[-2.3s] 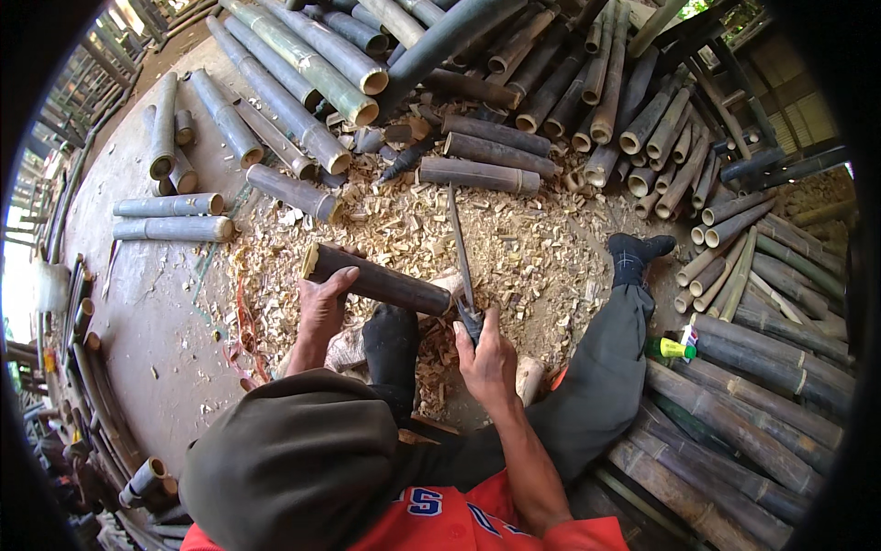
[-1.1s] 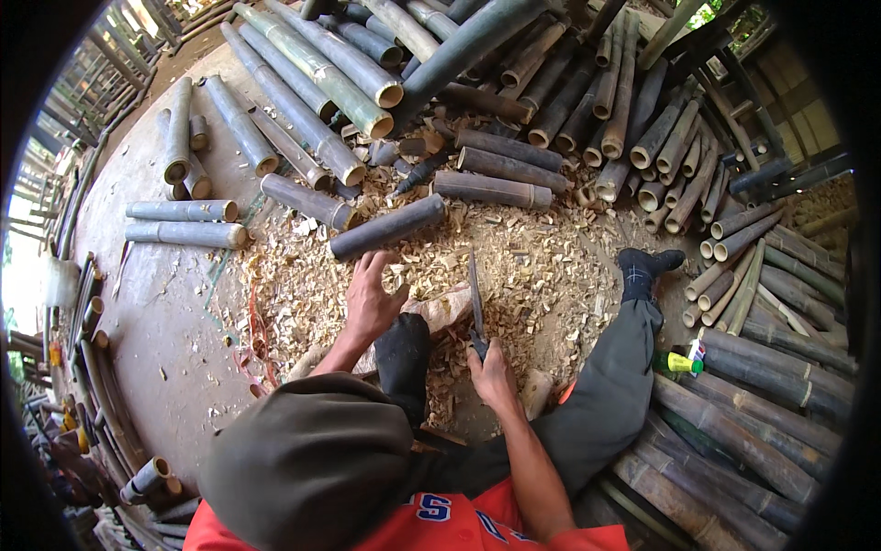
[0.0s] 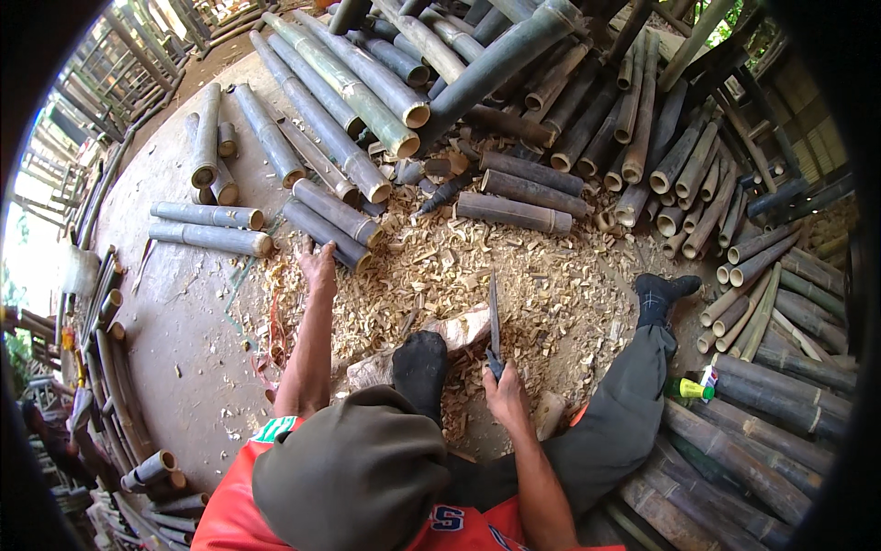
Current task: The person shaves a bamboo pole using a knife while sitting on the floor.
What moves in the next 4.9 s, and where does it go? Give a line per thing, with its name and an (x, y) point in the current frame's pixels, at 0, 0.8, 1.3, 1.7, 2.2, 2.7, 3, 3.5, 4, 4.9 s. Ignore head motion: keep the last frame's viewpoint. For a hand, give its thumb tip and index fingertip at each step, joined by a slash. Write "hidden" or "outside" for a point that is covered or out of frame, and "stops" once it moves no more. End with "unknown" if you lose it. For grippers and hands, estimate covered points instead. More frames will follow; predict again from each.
long knife with dark handle: (494, 331) (494, 332) (522, 340) (536, 350) (509, 334) (490, 317) (483, 312) (479, 315) (478, 312) (492, 301)
short brown bamboo tube with node ring: (513, 214) (513, 214) (517, 212) (538, 222) (427, 278) (413, 302) (410, 302) (414, 306) (409, 310) (406, 313)
left hand: (332, 242)/(309, 231) (328, 236)/(305, 234) (497, 242)/(510, 197) (505, 258)/(502, 229) (403, 245)/(394, 239) (381, 266)/(372, 264) (380, 273)/(372, 268) (384, 278)/(380, 267) (381, 293)/(375, 280) (376, 299)/(367, 280)
right hand: (486, 370)/(506, 362) (486, 370)/(504, 365) (504, 360)/(501, 368) (519, 360)/(515, 368) (492, 363)/(501, 364) (481, 361)/(498, 352) stops

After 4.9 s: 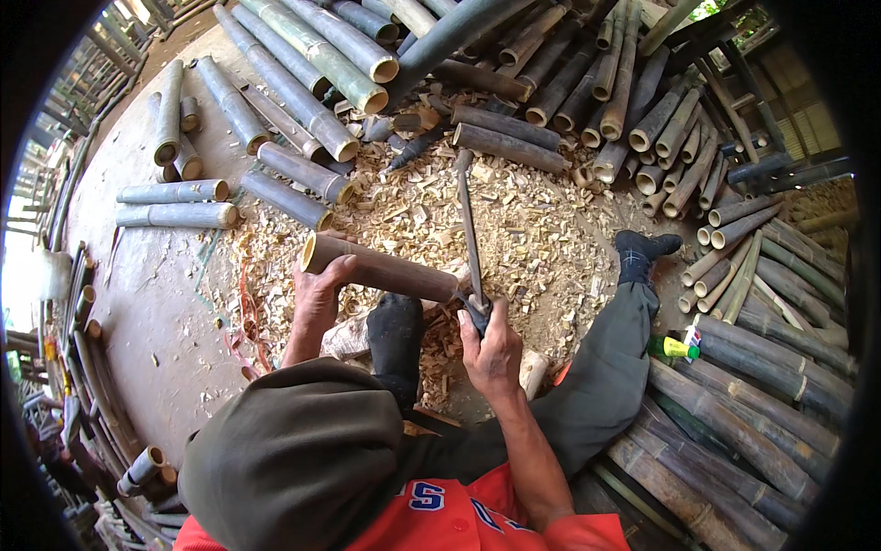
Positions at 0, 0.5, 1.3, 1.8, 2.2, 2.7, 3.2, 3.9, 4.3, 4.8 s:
long knife with dark handle: (472, 255) (470, 283) (465, 273) (459, 273) (452, 270) (459, 261) (469, 286) (469, 257) (470, 255) (465, 288)
left hand: (349, 258)/(339, 239) (354, 250)/(343, 238) (356, 242)/(346, 234) (337, 245)/(328, 239) (354, 251)/(342, 239) (351, 260)/(335, 243) (358, 242)/(342, 234) (358, 283)/(341, 241) (351, 277)/(334, 244) (363, 299)/(346, 254)

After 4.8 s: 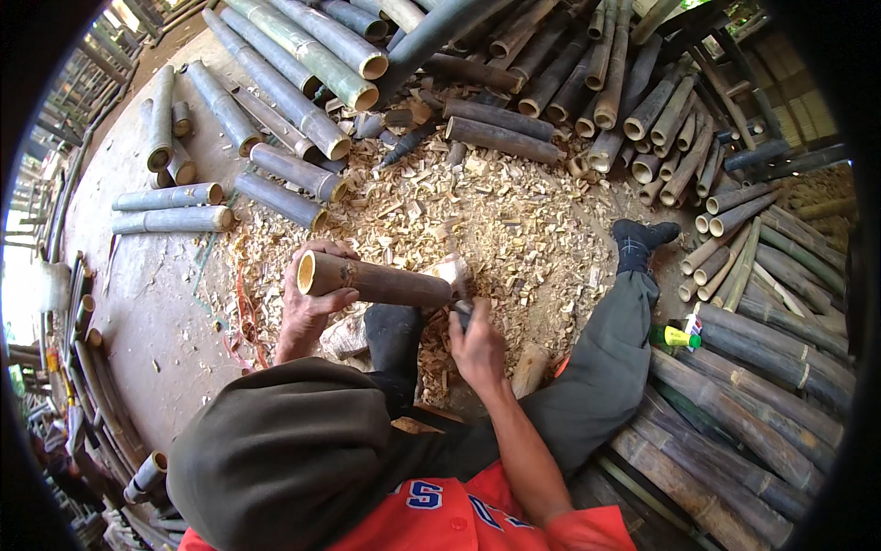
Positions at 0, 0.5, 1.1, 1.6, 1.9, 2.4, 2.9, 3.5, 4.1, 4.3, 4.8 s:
long knife with dark handle: (460, 282) (489, 292) (492, 275) (473, 241) (465, 257) (463, 238) (484, 260) (457, 263) (477, 271) (462, 263) (462, 254)
short brown bamboo tube with node ring: (374, 281) (356, 249) (401, 246) (405, 275) (420, 277) (408, 280) (391, 255) (383, 260) stops
left hand: (357, 297)/(338, 253) (365, 264)/(382, 217) (386, 239)/(352, 190) (407, 289)/(366, 253) (426, 298)/(390, 263) (419, 299)/(381, 266) (365, 250)/(344, 228) (350, 237)/(341, 233) (352, 252)/(340, 239) (341, 248)/(332, 241) (349, 249)/(336, 235)
right hand: (452, 316)/(471, 311) (479, 309)/(478, 319) (478, 314)/(485, 313) (468, 320)/(490, 292) (465, 318)/(482, 317) (459, 308)/(478, 305) (474, 311)/(489, 309) (462, 315)/(477, 309) (468, 317)/(482, 308) (462, 321)/(480, 314) (457, 316)/(475, 305)

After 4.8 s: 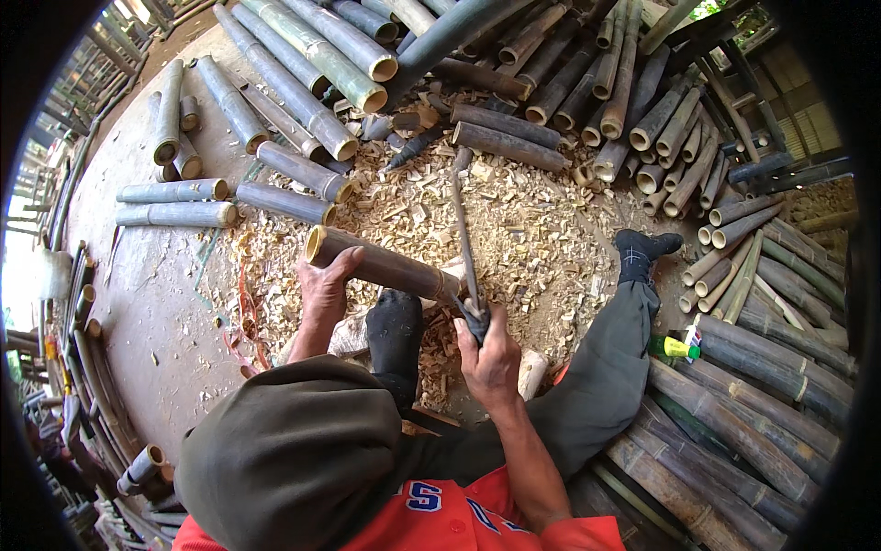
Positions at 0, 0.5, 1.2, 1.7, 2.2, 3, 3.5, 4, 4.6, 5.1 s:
long knife with dark handle: (468, 259) (470, 277) (477, 263) (462, 269) (469, 270) (458, 261) (466, 256) (468, 275) (461, 254) (477, 263)
left hand: (355, 249)/(342, 235) (369, 262)/(355, 240) (356, 260)/(342, 235) (373, 243)/(358, 235) (368, 251)/(356, 243) (360, 252)/(346, 234) (356, 243)/(333, 233) (375, 250)/(353, 235) (359, 261)/(340, 236) (367, 287)/(353, 240)

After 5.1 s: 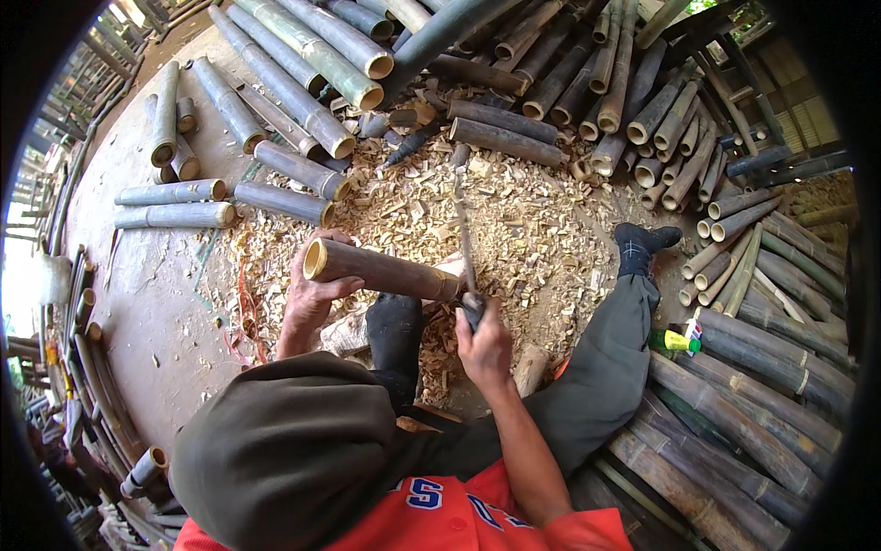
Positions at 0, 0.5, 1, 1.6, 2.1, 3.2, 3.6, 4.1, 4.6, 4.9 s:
long knife with dark handle: (467, 258) (455, 277) (455, 265) (451, 248) (457, 256) (501, 287) (505, 290) (498, 286) (509, 289) (488, 273)
short brown bamboo tube with node ring: (381, 271) (384, 274) (382, 271) (396, 275) (402, 290) (483, 116) (472, 81) stops
short dark brown bamboo tube: (508, 142) (508, 142) (508, 142) (508, 142) (508, 142) (508, 142) (508, 142) (523, 135) (448, 191) (378, 257)
left hand: (358, 286)/(342, 240) (365, 269)/(339, 237) (372, 284)/(343, 243) (404, 295)/(368, 256) (395, 310)/(378, 267) (495, 104)/(483, 119) (497, 141)/(486, 104) (476, 174)/(482, 139) (412, 178)/(403, 177) (350, 226)/(343, 226)
right hand: (458, 313)/(477, 308) (462, 323)/(479, 314) (456, 318)/(476, 310) (449, 313)/(469, 306) (454, 316)/(477, 310) (480, 313)/(491, 319) (484, 315)/(493, 322) (477, 314)/(481, 324) (488, 310)/(494, 321) (476, 311)/(491, 312)

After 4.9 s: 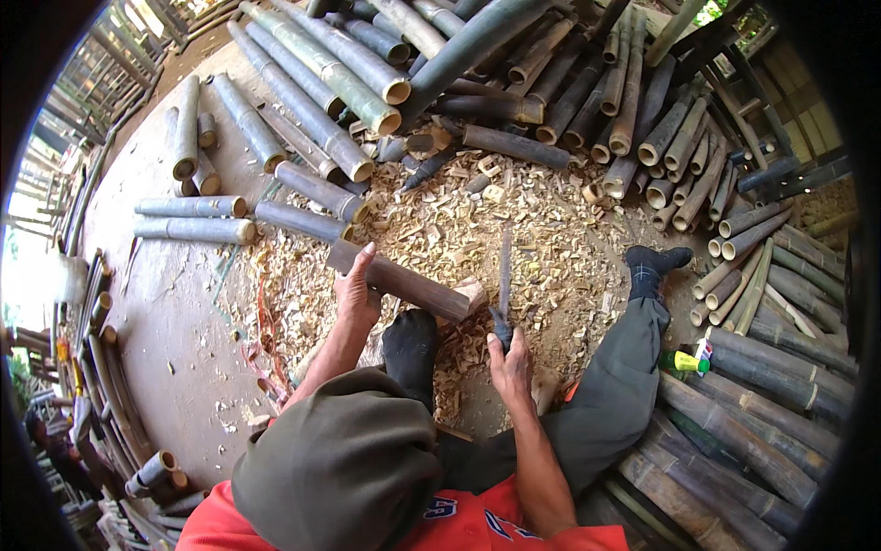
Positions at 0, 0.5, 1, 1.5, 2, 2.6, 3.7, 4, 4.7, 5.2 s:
long knife with dark handle: (504, 296) (465, 289) (459, 289) (472, 278) (480, 293) (466, 286) (476, 298) (473, 311) (474, 284) (477, 313)
short dark brown bamboo tube: (399, 281) (393, 282) (391, 284) (391, 289) (391, 284) (383, 290) (391, 289) (396, 292) (387, 295) (396, 289)
left hand: (371, 248)/(364, 248) (371, 254)/(360, 252) (374, 267)/(362, 256) (377, 281)/(365, 264) (378, 267)/(365, 258) (361, 274)/(356, 267) (379, 271)/(375, 268) (378, 288)/(376, 284) (364, 286)/(359, 273) (374, 275)/(363, 265)
right hand: (491, 333)/(506, 335) (471, 337)/(491, 328) (461, 342)/(480, 335) (465, 337)/(484, 327) stops

